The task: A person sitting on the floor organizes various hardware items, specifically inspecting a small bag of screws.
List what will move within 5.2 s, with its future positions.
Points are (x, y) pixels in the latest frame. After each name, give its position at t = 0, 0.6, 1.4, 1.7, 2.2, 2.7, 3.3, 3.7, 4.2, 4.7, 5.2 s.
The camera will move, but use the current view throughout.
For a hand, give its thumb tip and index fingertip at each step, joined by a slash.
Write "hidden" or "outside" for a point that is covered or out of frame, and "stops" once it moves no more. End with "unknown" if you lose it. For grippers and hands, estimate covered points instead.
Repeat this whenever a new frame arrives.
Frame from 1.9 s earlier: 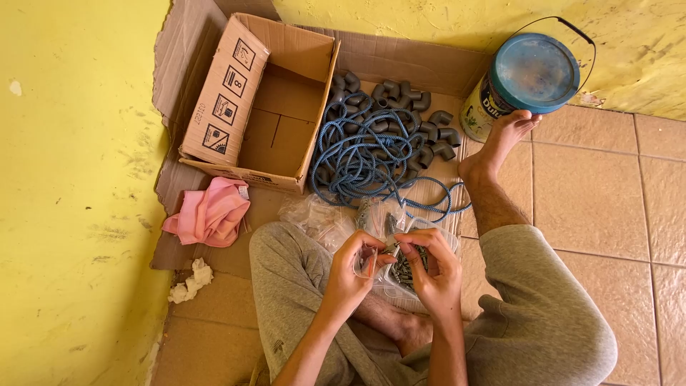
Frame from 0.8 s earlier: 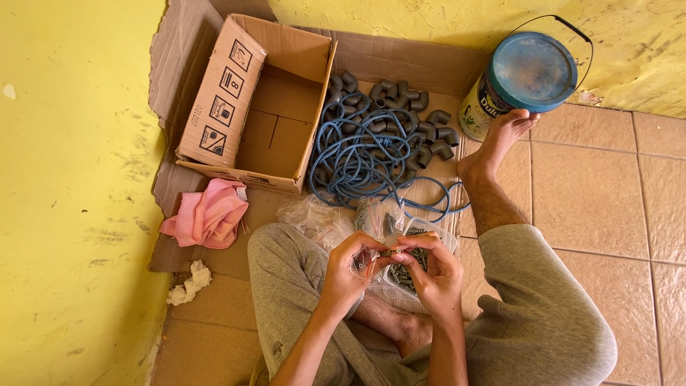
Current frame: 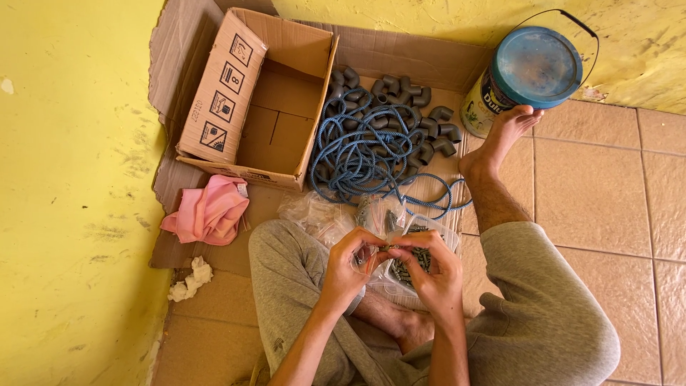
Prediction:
small clear zip bag for screws: (366, 258) (366, 254) (367, 255) (368, 255) (394, 246) (395, 235) (402, 232) (401, 232) (398, 235) (394, 230) (382, 233)
small bunch of screws: (386, 248) (367, 252) (372, 256) (369, 257) (383, 247) (377, 234) (387, 234) (387, 236) (383, 239) (386, 236) hidden
left hand: (393, 258)/(384, 249) (379, 264)/(369, 227) (389, 264)/(370, 222) (382, 264)/(374, 222) (392, 280)/(391, 238) (384, 245)/(378, 230) (388, 251)/(384, 233) (390, 254)/(382, 232) (389, 249)/(383, 231) (400, 254)/(391, 223) (369, 228)/(369, 223)
right hand: (393, 255)/(398, 243) (372, 271)/(372, 258) (376, 270)/(376, 255) (377, 269)/(368, 256) (417, 245)/(409, 237) (415, 241)/(410, 234) (432, 230)/(420, 230) (418, 228)/(418, 234) (415, 229)/(412, 234) (412, 229)/(430, 212) (401, 233)/(403, 233)

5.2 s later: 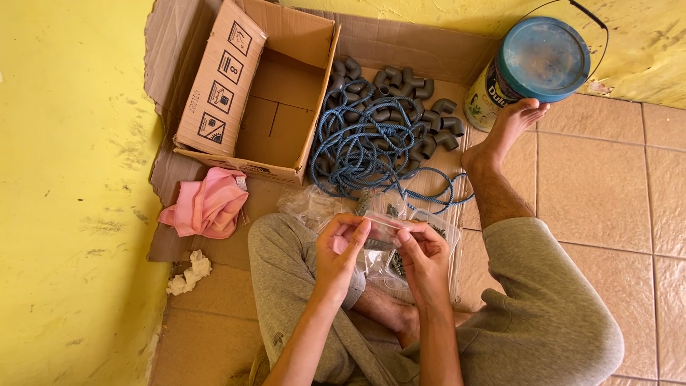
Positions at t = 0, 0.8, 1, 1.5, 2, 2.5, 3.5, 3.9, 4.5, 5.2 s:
small clear zip bag for screws: (383, 231) (382, 230) (383, 229) (385, 231) (389, 233) (392, 236) (385, 250) (382, 250) (388, 253) (381, 251)
left hand: (369, 225)/(370, 221) (371, 218)/(369, 216) (375, 216)/(375, 213) (375, 223)/(371, 219) (392, 228)/(386, 224) (395, 231)/(394, 231) (386, 230)/(382, 261) (374, 232)/(379, 264) (392, 237)/(395, 259) (377, 232)/(374, 265)
right hand: (402, 231)/(404, 230) (402, 227)/(403, 225) (401, 225)/(402, 223) (405, 227)/(406, 229) (396, 227)/(394, 229) (402, 231)/(391, 236) (397, 231)/(388, 257) (379, 237)/(384, 260) (394, 236)/(386, 259) (397, 225)/(386, 262)

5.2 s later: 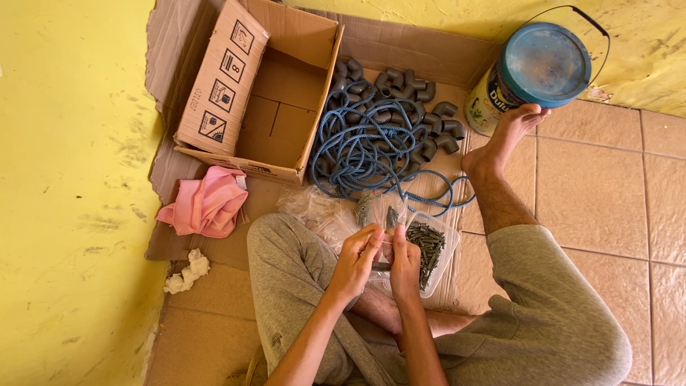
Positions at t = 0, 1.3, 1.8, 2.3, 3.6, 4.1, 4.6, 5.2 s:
small clear zip bag for screws: (384, 253) (384, 256) (384, 254) (386, 251) (391, 251) (393, 249) (381, 224) (383, 214)
small bunch of screws: (382, 266) hidden (384, 265) (386, 263) (388, 263) (392, 260) (376, 234) (381, 225)
left hand: (380, 233)/(376, 266) (390, 237)/(389, 261) (385, 233)/(379, 253) (385, 228)/(384, 258) (379, 237)/(386, 259) (397, 242)/(396, 256) (378, 238)/(373, 230) (383, 238)/(373, 231)
right hand: (401, 227)/(388, 263) (390, 232)/(379, 257) (392, 230)/(385, 258) (399, 228)/(382, 248) (409, 227)/(393, 256) (413, 224)/(396, 247) (384, 233)/(383, 238) (388, 230)/(392, 221)

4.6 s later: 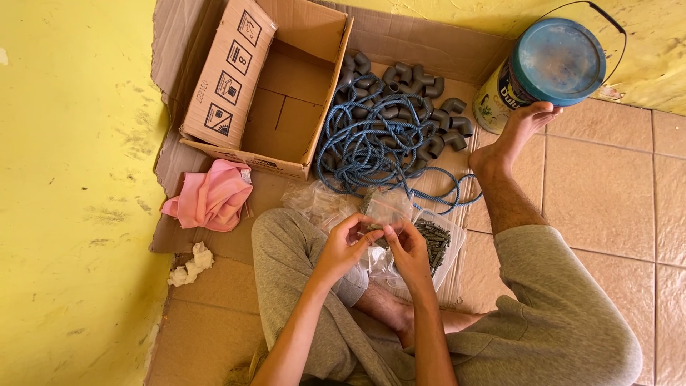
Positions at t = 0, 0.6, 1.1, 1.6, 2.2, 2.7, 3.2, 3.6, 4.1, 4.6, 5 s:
small clear zip bag for screws: (384, 220) (387, 210) (386, 217) (346, 214) (356, 230) (361, 232) stops
left hand: (381, 234)/(376, 226) (386, 234)/(376, 227) (377, 221)/(373, 222) (346, 211)/(340, 212) (355, 218)/(353, 222) (366, 223)/(358, 231) (363, 229)/(360, 220) (364, 237)/(366, 227) stops
right hand: (387, 229)/(386, 234) (392, 227)/(395, 217) (393, 227)/(395, 218) (429, 217)/(426, 213) (375, 225)/(383, 220) (361, 243)/(361, 241) (385, 211)/(409, 195) (389, 212)/(393, 210) (412, 209)/(413, 205) (424, 199)/(429, 195) (416, 200)/(433, 197)

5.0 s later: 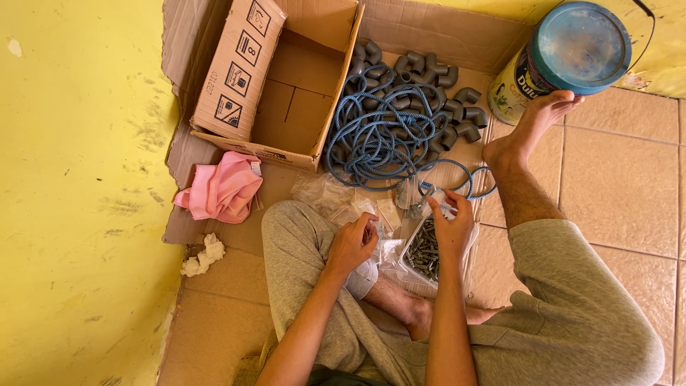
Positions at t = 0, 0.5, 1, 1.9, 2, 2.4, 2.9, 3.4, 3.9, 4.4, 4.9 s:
small clear zip bag for screws: (374, 228) (374, 228) (374, 230) (373, 224) (369, 218) (389, 192) (393, 192) (388, 181) (394, 194) (387, 186) (386, 183)
larger clear zip bag of hardware: (415, 198) (412, 197) (410, 198) (398, 196) (398, 196) (405, 197) (409, 197) stops
left hand: (374, 232)/(377, 221) (374, 231)/(377, 221) (373, 232)/(376, 221) (377, 216)/(370, 208) (374, 204)/(362, 200) (392, 195)/(392, 169) (409, 197)/(393, 199) (396, 193)/(387, 195) (404, 205)/(398, 192) (403, 196)/(387, 188) (393, 185)/(387, 189)
right hand: (427, 195)/(445, 192) (428, 203)/(432, 202) (421, 208)/(421, 208) (408, 207)/(417, 210) (410, 206)/(419, 208) (405, 209)/(414, 205) (408, 207)/(420, 194) (423, 192)/(430, 183) (422, 197)/(416, 194) (425, 190)/(424, 192) (423, 192)/(424, 196)

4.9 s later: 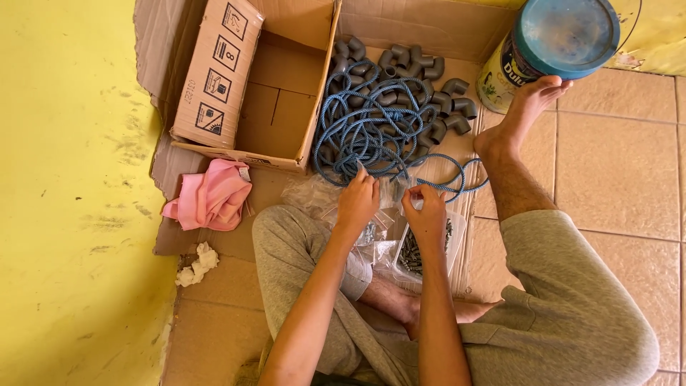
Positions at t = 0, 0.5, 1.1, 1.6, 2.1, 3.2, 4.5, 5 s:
larger clear zip bag of hardware: (393, 197) (394, 199) (391, 198) (379, 199) stops
left hand: (378, 186)/(372, 190) (388, 195)/(384, 198) (354, 207)/(350, 196) (354, 215)/(352, 208) (370, 206)/(368, 184) (380, 222)/(378, 227) (380, 239)/(383, 233) (369, 233)/(375, 222)
right hand: (406, 192)/(408, 195) (402, 194)/(403, 199) (413, 187)/(417, 185) (410, 193)/(410, 196) (403, 195)/(405, 200) (421, 198)/(421, 182) (409, 208)/(406, 208) (410, 207)/(407, 207)

